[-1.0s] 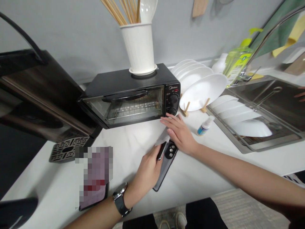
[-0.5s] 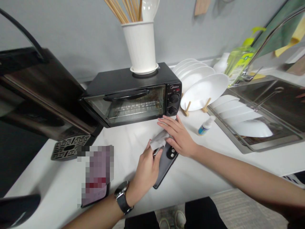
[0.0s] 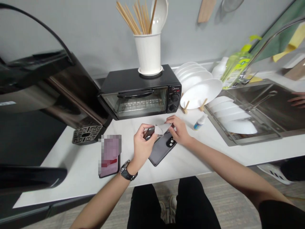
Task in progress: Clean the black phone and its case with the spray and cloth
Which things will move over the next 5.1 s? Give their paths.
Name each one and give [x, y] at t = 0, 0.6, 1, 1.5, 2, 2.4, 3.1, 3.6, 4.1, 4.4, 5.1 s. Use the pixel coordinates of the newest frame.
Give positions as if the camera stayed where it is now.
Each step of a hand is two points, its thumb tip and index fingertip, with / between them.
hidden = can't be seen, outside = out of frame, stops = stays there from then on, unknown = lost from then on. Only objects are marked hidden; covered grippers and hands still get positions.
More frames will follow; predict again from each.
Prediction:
black phone with silver back: [156, 130] [156, 141] [155, 143] [156, 142] [155, 143] [156, 141] [158, 141] [159, 141] [161, 141] [164, 137] [165, 157]
light grey cloth: [162, 129] [150, 141] [157, 141] [155, 149] [154, 149] [158, 143] [157, 153] [154, 148] [157, 159] [173, 126] [196, 147]
left hand: [158, 130]/[154, 128] [161, 140]/[163, 144] [163, 147]/[167, 145] [164, 147]/[168, 146] [163, 146]/[167, 149] [163, 144]/[166, 146] unknown
right hand: [169, 128]/[165, 125] [161, 134]/[152, 130] [151, 145]/[152, 137] [151, 149]/[149, 146] [153, 147]/[150, 141] [154, 147]/[153, 135] [159, 145]/[155, 139] [160, 143]/[157, 135] [159, 146]/[158, 136] [179, 131]/[169, 129] [175, 173]/[170, 160]

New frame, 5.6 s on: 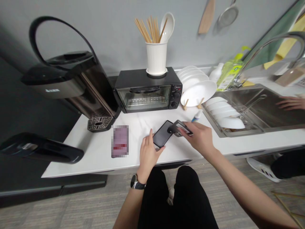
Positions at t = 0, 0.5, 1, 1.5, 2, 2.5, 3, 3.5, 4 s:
black phone with silver back: [182, 128] [162, 134] [163, 134] [164, 132] [166, 135] [163, 139] [167, 140] [168, 138] [167, 137]
dark phone case: [163, 134] [161, 136] [163, 135] [164, 133] [166, 136] [163, 140] [167, 142] [168, 140] [167, 139]
light grey cloth: [187, 132] [187, 132] [187, 132] [187, 132] [187, 132] [186, 132] [172, 132] [169, 142] [164, 145]
left hand: [163, 146]/[152, 128] [159, 148]/[147, 129] [164, 148]/[156, 132] [162, 149]/[154, 130] [159, 145]/[156, 134] [153, 141]/[153, 136] [166, 149]/[157, 133] [163, 151]/[154, 131] [160, 150]/[152, 131]
right hand: [180, 128]/[182, 127] [156, 144]/[157, 135] [170, 124]/[170, 122] [173, 122]/[173, 121] [175, 123]/[174, 130] [187, 133]/[184, 131] [176, 132]/[173, 130] [168, 152]/[163, 140] [163, 155]/[159, 141]

